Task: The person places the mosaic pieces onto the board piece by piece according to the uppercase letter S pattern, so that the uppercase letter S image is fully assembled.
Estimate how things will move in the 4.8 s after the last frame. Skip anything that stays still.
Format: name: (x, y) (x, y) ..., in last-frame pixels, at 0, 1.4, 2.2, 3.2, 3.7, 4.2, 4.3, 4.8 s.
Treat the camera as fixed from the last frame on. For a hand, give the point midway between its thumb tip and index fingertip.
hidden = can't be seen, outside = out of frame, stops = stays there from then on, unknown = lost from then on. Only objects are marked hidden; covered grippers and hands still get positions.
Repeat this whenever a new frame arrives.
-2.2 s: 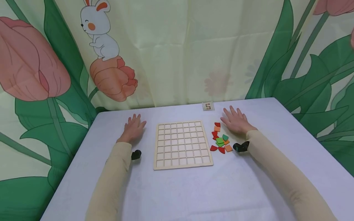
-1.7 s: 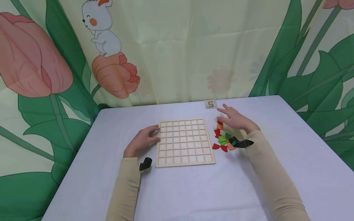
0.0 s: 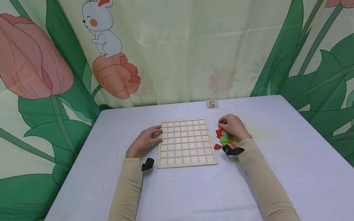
red quarter-circle tile: hidden (217, 121) (193, 126) (189, 128) stops
right hand: (221, 124) (217, 121) (193, 127) (190, 128) (190, 127) (193, 126) (197, 125) (231, 123)

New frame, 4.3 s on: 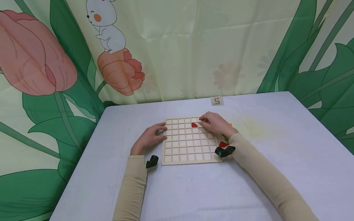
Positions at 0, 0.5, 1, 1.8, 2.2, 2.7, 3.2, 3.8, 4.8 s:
orange square tile: (230, 125) (230, 125) (230, 125) (228, 124) (228, 124) (228, 123) (227, 121) (211, 119) (191, 124)
right hand: (202, 122) (237, 120) (237, 125) (230, 125) (230, 124) (229, 123) (228, 120) (211, 120) (190, 125)

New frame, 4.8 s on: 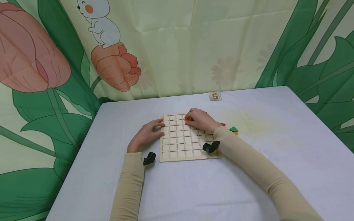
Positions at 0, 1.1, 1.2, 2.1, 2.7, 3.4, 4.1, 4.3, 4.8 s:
right hand: (187, 121) (186, 121) (186, 121) (208, 119) (227, 123) (222, 125) (220, 126) (219, 126) (220, 122)

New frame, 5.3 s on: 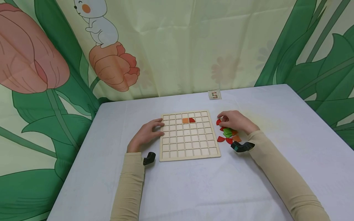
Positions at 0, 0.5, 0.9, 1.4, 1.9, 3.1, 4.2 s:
red quarter-circle tile: (218, 122) (217, 122) (208, 115) (185, 120) (178, 121) stops
right hand: (221, 122) (219, 122) (209, 116) (186, 120) (180, 121) (183, 118) (233, 127)

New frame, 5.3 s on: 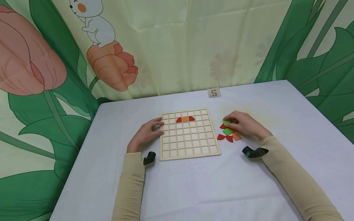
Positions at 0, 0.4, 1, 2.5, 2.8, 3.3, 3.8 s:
light green square tile: (226, 123) (227, 120) (225, 118) (183, 124) (179, 125) stops
right hand: (227, 123) (228, 121) (226, 119) (184, 124) (181, 125) stops

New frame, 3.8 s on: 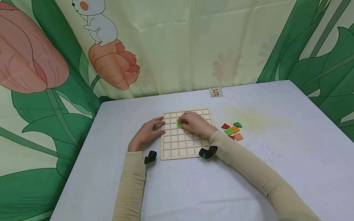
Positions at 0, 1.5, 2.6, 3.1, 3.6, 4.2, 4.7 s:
dark green quarter-circle tile: (237, 125) (237, 124) (230, 120) (202, 121) (191, 123) (184, 126) (184, 127)
right hand: (182, 124) (239, 125) (233, 121) (204, 122) (193, 124) (187, 127) (185, 127)

